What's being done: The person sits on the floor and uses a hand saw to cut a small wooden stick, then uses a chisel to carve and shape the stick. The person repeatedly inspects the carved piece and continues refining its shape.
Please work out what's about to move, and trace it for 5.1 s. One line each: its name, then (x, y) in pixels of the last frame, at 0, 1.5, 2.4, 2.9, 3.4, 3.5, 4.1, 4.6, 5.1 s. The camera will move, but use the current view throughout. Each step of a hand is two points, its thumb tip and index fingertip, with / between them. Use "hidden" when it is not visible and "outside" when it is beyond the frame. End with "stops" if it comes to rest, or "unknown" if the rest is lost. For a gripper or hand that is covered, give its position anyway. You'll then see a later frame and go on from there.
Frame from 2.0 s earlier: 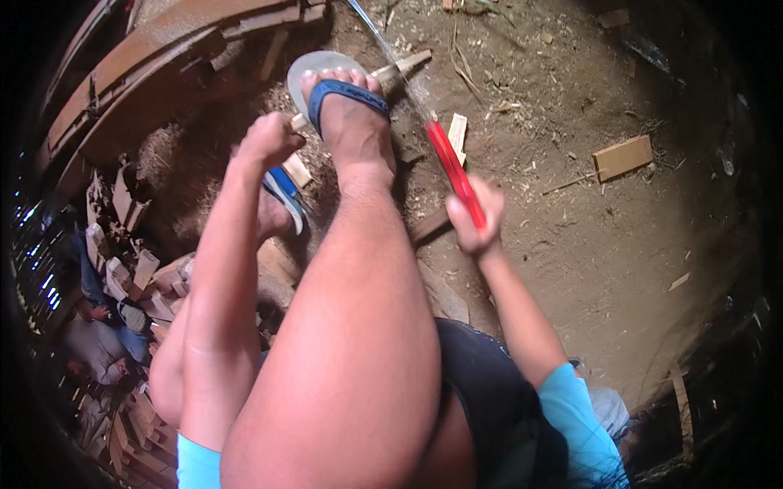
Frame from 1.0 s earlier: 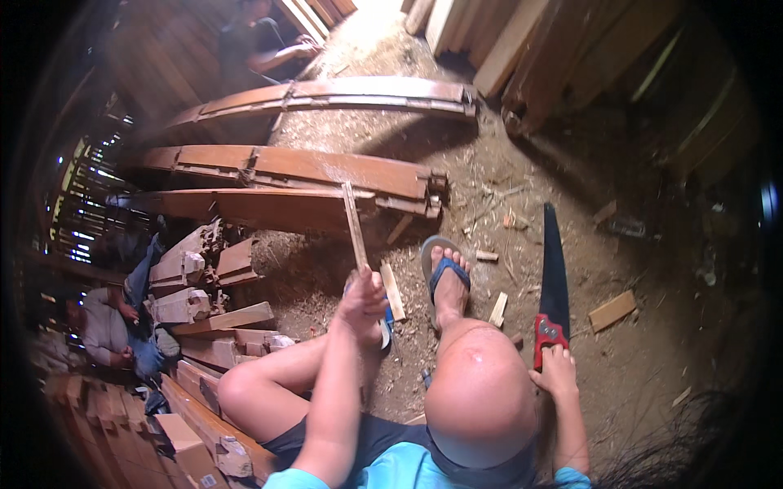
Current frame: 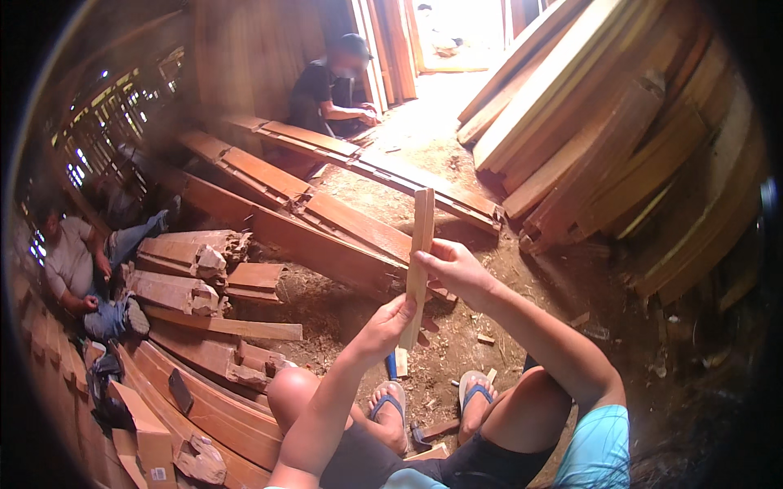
thin wooden stick: (418, 267) (384, 323) (398, 282) (412, 276) (388, 286) (377, 299) (408, 293) (378, 312) (385, 339)
thin wooden stick: hidden (403, 307) (448, 270) (462, 266) (433, 265) (422, 276) (452, 273) (422, 282) (421, 305)
left hand: (415, 299)/(432, 300) (393, 341)/(400, 326) (369, 319)/(380, 325) (351, 317)/(350, 305) (236, 485)/(216, 467) outside/(222, 476) (237, 477)/(234, 463) (278, 388)/(286, 383) (380, 365)/(396, 353)
right hand: (417, 253)/(411, 252) (385, 300)/(381, 298) (422, 253)/(422, 250) (440, 245)/(439, 244) (407, 250)/(407, 252) (397, 260)/(397, 261) (425, 253)/(426, 257) (387, 273)/(391, 277) (390, 306)/(390, 307)

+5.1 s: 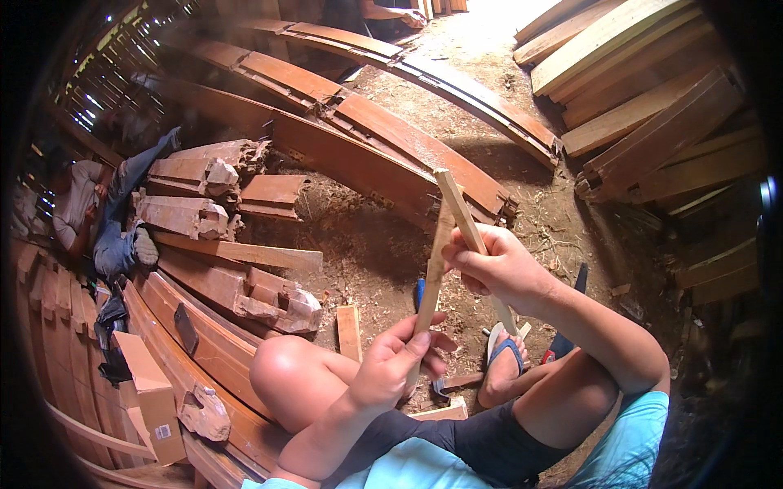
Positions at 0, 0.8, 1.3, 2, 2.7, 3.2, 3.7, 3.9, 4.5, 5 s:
thin wooden stick: (431, 293) (389, 274) (367, 277) (339, 287) (347, 272) (387, 273) (409, 282) (418, 274) (407, 277) (367, 275)
thin wooden stick: (476, 248) (480, 256) (475, 254) (489, 297) stops
chisel with blue handle: (421, 295) (421, 295) (421, 295) (421, 295) (421, 295) (421, 295) (421, 291) (431, 284) (430, 294) (445, 289)
left hand: (421, 330)/(441, 312) (373, 311)/(399, 324) (374, 308)/(377, 358) (334, 304)/(367, 321) (340, 299)/(373, 292) (388, 318)/(405, 310) (407, 318)/(426, 317) (406, 315)/(425, 314) (376, 310)/(423, 312) (338, 304)/(390, 304)
right hand: (447, 253)/(444, 252) (457, 240)/(447, 234) (461, 240)/(449, 235) (496, 220)/(498, 194) (480, 287)/(477, 277) (423, 321)/(420, 315) (432, 321)/(424, 316) (429, 320)/(421, 312) (438, 331)/(430, 323) (446, 295)/(442, 285)

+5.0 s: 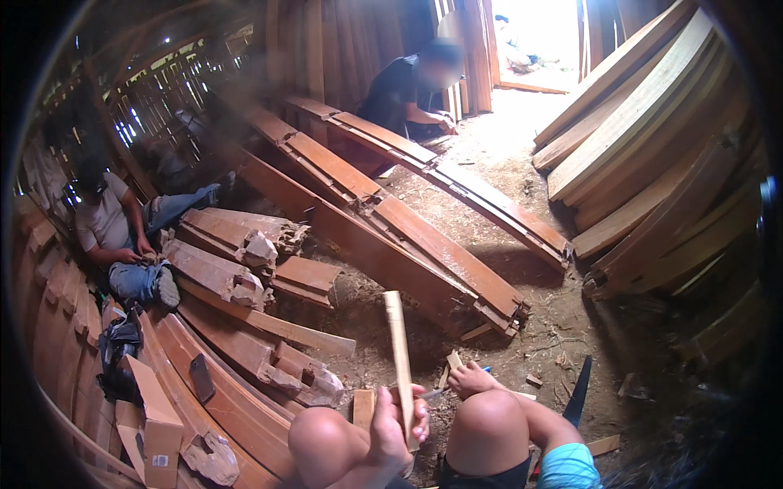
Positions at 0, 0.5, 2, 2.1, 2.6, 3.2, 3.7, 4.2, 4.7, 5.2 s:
thin wooden stick: (401, 367) (385, 373) (380, 366) (376, 364) (373, 373) (389, 368) (360, 365) (356, 366) (355, 367) (352, 362)
chisel with blue handle: (458, 383) (516, 305) (433, 379) (420, 384) (403, 391) (416, 379) (381, 369) (359, 372) (355, 375) (375, 363)
left hand: (375, 388)/(418, 391) (376, 382)/(391, 387) (378, 379)/(393, 374) (377, 381)/(393, 381) (361, 383)/(393, 402) (384, 376)/(401, 377) (350, 380)/(381, 388) (348, 384)/(380, 391) (353, 383)/(384, 391) (339, 377)/(372, 390)
right hand: (457, 388)/(454, 380) (511, 287)/(503, 253) (466, 413)/(442, 374) (457, 417)/(434, 376) (444, 420)/(414, 388) (457, 391)/(437, 374) (436, 410)/(400, 373) (426, 425)/(382, 378) (421, 428)/(381, 388) (421, 402)/(404, 361)

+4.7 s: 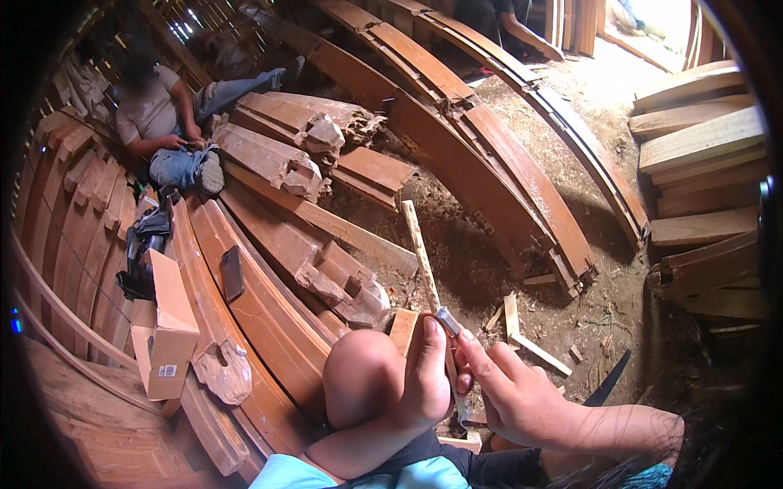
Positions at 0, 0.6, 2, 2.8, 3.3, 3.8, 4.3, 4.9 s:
thin wooden stick: (433, 300) (435, 295) (464, 355) (440, 359) (450, 351) (442, 354) (446, 349) (473, 348)
chisel with blue handle: (460, 333) (495, 322) (524, 315) (455, 320) (468, 327) (466, 340) (531, 317) (526, 303)
left hand: (426, 320)/(459, 338) (412, 311)/(453, 340) (449, 309)/(468, 300) (418, 309)/(448, 326) (422, 304)/(454, 324) (414, 314)/(453, 333) (432, 316)/(453, 332) (475, 325)/(492, 330)
right hand: (487, 395)/(464, 338) (502, 366)/(505, 311) (524, 345)/(524, 283) (476, 374)/(463, 322) (476, 370)/(470, 317) (467, 370)/(464, 319) (497, 332)/(506, 333) (501, 327)/(498, 325)

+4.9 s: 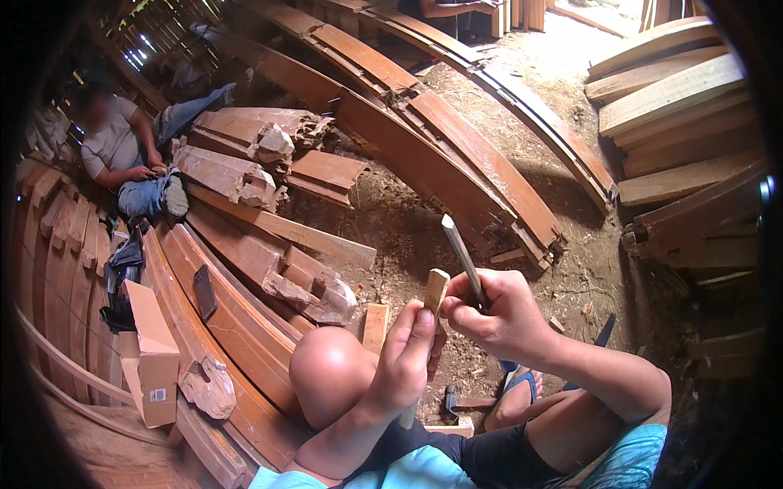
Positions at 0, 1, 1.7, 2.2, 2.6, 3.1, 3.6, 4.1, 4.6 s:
thin wooden stick: (426, 333) (517, 290) (520, 368) (517, 377) stops
chisel with blue handle: (473, 281) (550, 276) (530, 396) (531, 398) (531, 398) (533, 387) (528, 378) stops
left hand: (423, 310)/(444, 313) (509, 326)/(510, 334) (514, 370)/(513, 382) (510, 377)/(509, 391) (504, 374)/(503, 393) (509, 377)/(515, 389) (510, 375)/(517, 379) (517, 375)/(523, 376) (516, 379)/(519, 376)
right hand: (450, 308)/(448, 306) (527, 242)/(530, 244) (529, 402)/(532, 388) (529, 402)/(536, 386) (528, 400)/(538, 384) (532, 396)/(536, 382) (526, 392)/(533, 374) (526, 388)/(527, 378) (526, 390)/(526, 380)

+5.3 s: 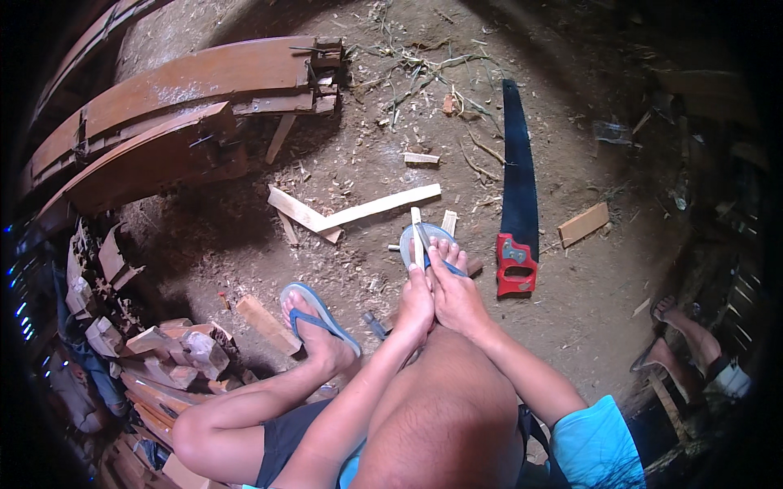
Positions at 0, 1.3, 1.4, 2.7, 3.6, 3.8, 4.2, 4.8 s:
thin wooden stick: hidden (421, 256) (421, 255) (424, 256) (419, 254) (418, 252) (420, 240) (424, 225)
chisel with blue handle: (428, 257) (430, 258) (430, 258) (435, 255) (425, 239) (425, 234) (431, 256) hidden
right hand: (433, 282)/(434, 247) (436, 283)/(437, 247) (436, 282)/(438, 249) (436, 280)/(440, 244) (421, 267)/(430, 235) (416, 264)/(431, 224) (425, 266)/(438, 232) (424, 233)/(435, 204)

